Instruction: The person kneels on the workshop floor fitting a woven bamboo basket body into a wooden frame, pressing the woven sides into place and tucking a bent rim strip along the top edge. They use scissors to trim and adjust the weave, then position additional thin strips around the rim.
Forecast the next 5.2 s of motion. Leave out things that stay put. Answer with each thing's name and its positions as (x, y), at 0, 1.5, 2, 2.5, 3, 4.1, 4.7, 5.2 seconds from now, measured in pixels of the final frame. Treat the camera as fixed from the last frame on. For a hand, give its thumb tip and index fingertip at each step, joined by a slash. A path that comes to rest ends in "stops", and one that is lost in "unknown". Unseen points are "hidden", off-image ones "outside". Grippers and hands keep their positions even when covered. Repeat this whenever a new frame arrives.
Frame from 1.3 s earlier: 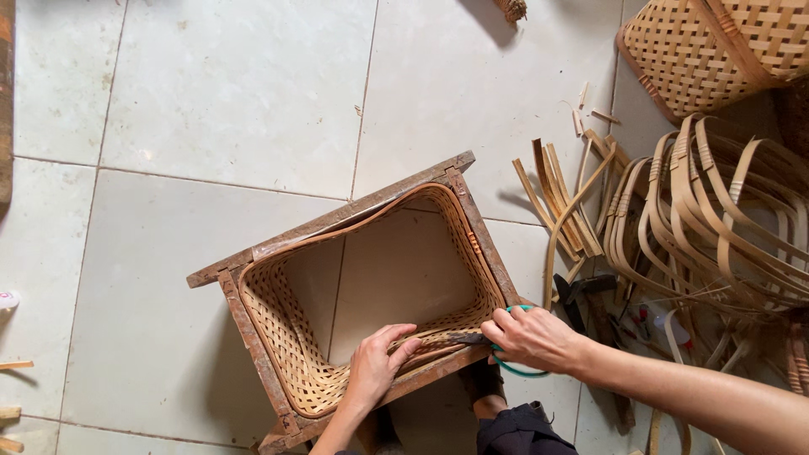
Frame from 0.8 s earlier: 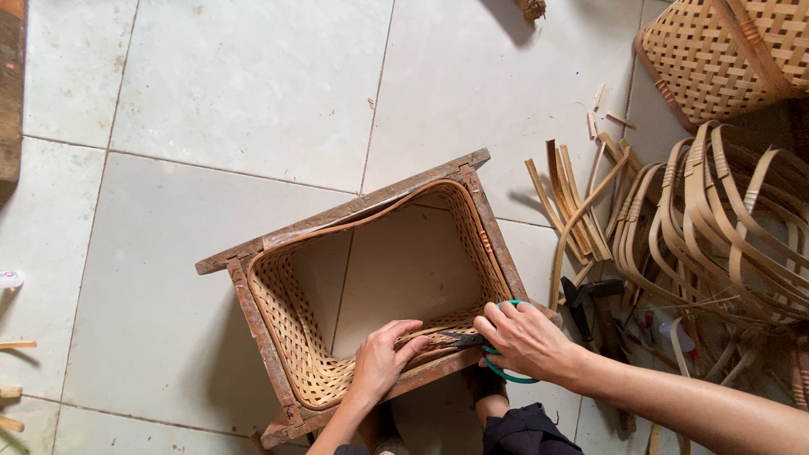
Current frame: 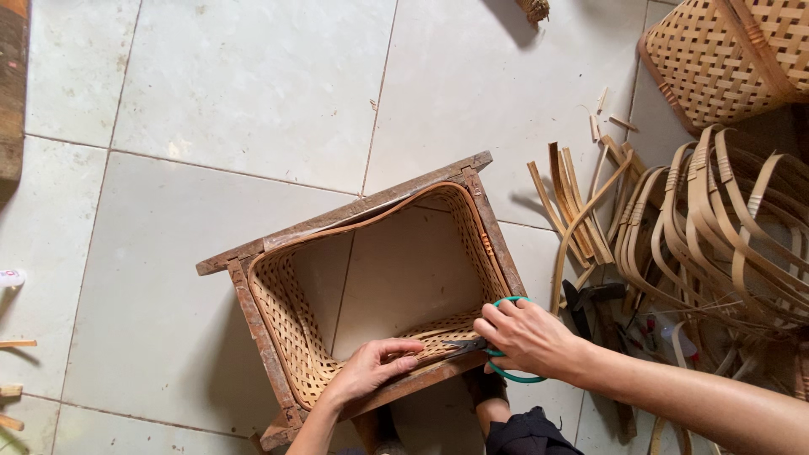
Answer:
green-handled scissors: (493, 348) (478, 344) (476, 344) (475, 346) (460, 347) (453, 344) (447, 349) (433, 352)
left hand: (417, 360)/(422, 348) (398, 368)/(402, 352) (400, 369)/(397, 338) (398, 363)/(394, 331) (396, 359)/(390, 328) (391, 368)/(387, 346) (377, 371)/(374, 355) (370, 371)/(368, 358)
right hand: (492, 366)/(492, 323) (476, 364)/(477, 320) (471, 363)/(478, 321) (473, 362)/(477, 322) (459, 367)/(460, 328) (451, 361)/(452, 324) (447, 364)/(449, 327) (435, 371)/(435, 332)

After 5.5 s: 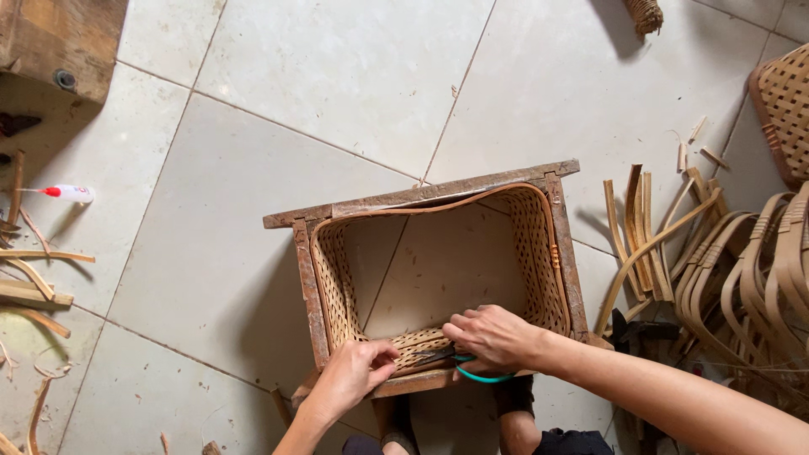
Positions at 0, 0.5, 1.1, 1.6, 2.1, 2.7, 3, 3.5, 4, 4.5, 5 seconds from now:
green-handled scissors: (460, 360) (451, 361) (442, 362) (435, 364) (432, 363) (420, 369) (421, 369) (422, 365) (616, 247) (591, 273) (591, 273)
left hand: (393, 366)/(394, 355) (389, 364)/(393, 351) (376, 372)/(379, 357) (376, 365)/(380, 349) (377, 365)/(382, 344) (375, 363)/(382, 342) (365, 333)/(371, 321) (361, 324)/(363, 316) (444, 370)/(447, 355) stops
right hand: (459, 379)/(468, 337) (453, 381)/(460, 336) (440, 384)/(446, 338) (433, 379)/(438, 339) (430, 377)/(434, 335) (419, 388)/(425, 337) (418, 389)/(424, 343) (415, 390)/(425, 347) (598, 245)/(618, 245) (474, 363)/(474, 349) (475, 375)/(459, 357)

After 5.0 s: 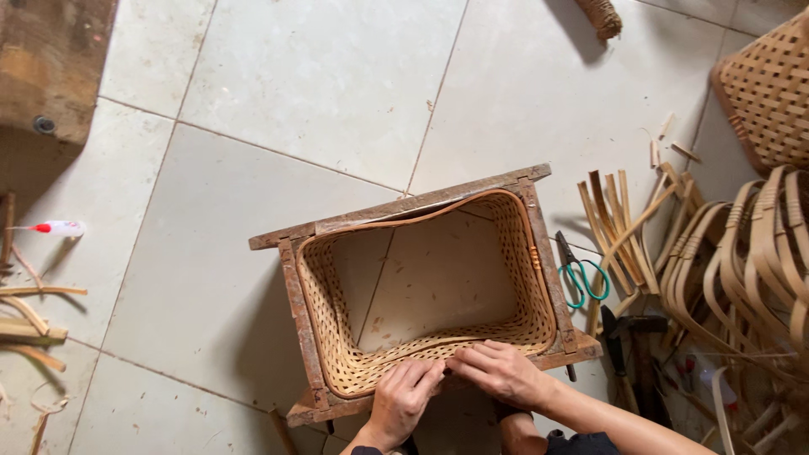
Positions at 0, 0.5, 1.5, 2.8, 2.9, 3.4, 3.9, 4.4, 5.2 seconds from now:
bent bamboo rim hoop: hidden hidden hidden outside outside (494, 260) (459, 273) (442, 256) (431, 271)
left hand: (433, 378)/(439, 358) (341, 264)/(343, 252) (307, 245)/(316, 222) (376, 302)/(377, 275) (375, 309)/(376, 286) (341, 360)/(336, 339) (365, 374)/(366, 360) (376, 397)/(363, 355) (378, 401)/(358, 372)
right hand: (467, 379)/(451, 362) (444, 265)/(421, 252) (432, 198)/(419, 179) outside outside (462, 374)/(436, 353) (431, 378)/(410, 365) (420, 357)/(401, 352) (514, 222)/(526, 202)

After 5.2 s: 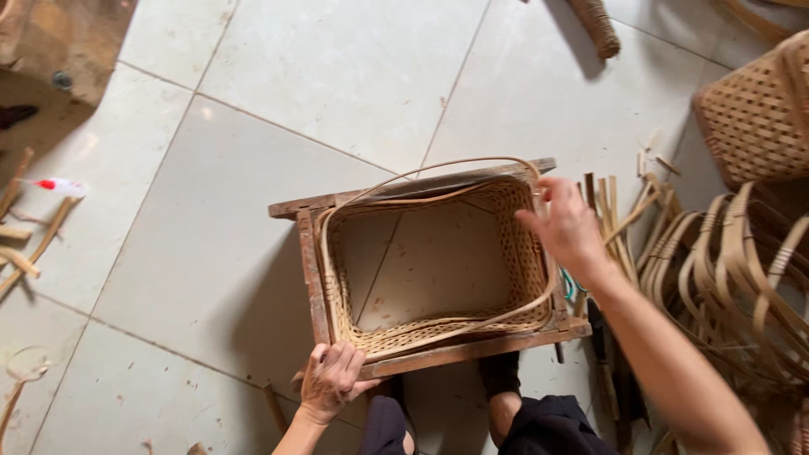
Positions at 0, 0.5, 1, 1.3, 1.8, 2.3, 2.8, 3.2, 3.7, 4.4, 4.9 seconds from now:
left hand: (376, 384)/(359, 354) (380, 388)/(361, 359) (378, 387)/(359, 358) (382, 383)/(360, 354) (378, 381)/(357, 353) (378, 384)/(359, 353) (380, 381)/(362, 353) (382, 374)/(362, 346) (386, 349)/(369, 324) (379, 346)/(371, 332) (385, 362)/(370, 343)
right hand: (519, 216)/(530, 199) (526, 181)/(529, 188) (529, 208)/(531, 211) (518, 251)/(538, 231) (545, 330)/(525, 297) (544, 335)/(530, 315) (454, 339)/(451, 330) (546, 332)/(530, 303) (543, 320)/(532, 303) (541, 324)/(531, 292) (418, 178)/(416, 170)

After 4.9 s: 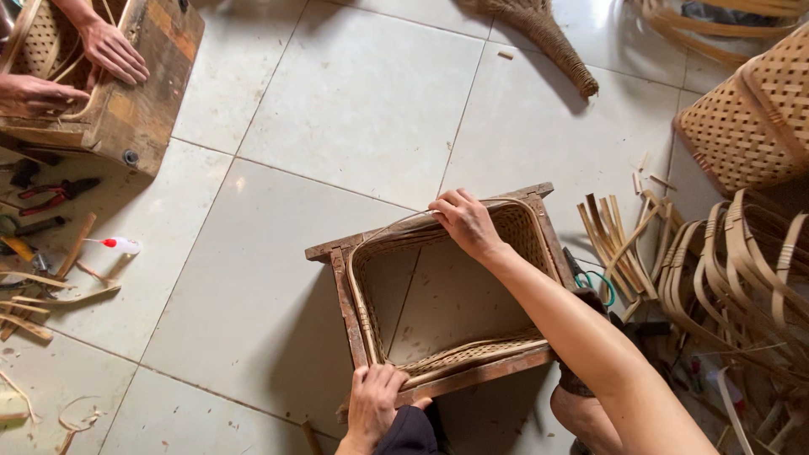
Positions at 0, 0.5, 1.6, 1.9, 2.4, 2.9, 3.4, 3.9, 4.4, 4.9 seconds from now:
left hand: (418, 392)/(402, 375) (348, 282)/(338, 282) (428, 259)/(440, 227) (453, 258)/(465, 222) (461, 257)/(467, 238) (464, 259)/(470, 239) (454, 250)/(462, 235) (453, 249)/(461, 230) (451, 242)/(455, 239) (452, 235)/(455, 236)
right hand: (434, 214)/(432, 206) (440, 231)/(441, 227) (458, 255)/(453, 247) (459, 305)/(454, 294) (357, 309)/(361, 292) (361, 312)/(363, 296) (458, 311)/(458, 301) (568, 267)/(567, 257) (564, 260)/(562, 259) (560, 258)/(559, 257)

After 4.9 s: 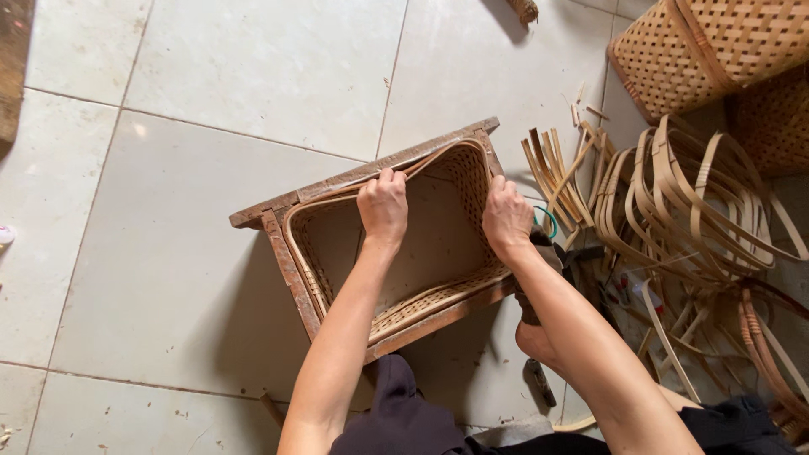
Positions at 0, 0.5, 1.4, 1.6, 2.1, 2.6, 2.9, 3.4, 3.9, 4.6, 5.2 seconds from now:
bent bamboo rim hoop: (397, 241) (394, 244) (391, 247) (395, 246) (405, 238) (407, 249) (409, 250) (412, 253) (407, 262) (402, 264) (406, 258)
left hand: (396, 178)/(398, 180) (404, 204)/(401, 209) (397, 197)/(399, 201) (400, 200)/(394, 188) (404, 198)/(388, 160) (413, 205)/(384, 156) (422, 195)/(383, 161) (420, 199)/(383, 165) (420, 203)/(383, 167) (419, 203)/(383, 172) (417, 196)/(386, 171)
right hand: (502, 193)/(501, 192) (493, 194)/(496, 195) (493, 193)/(497, 194) (506, 208)/(512, 197) (544, 270)/(516, 246) (439, 323)/(440, 309) (412, 336)/(417, 322) (405, 340)/(412, 327) (403, 347)/(408, 335) (395, 337)/(397, 325) (399, 334)/(406, 321)

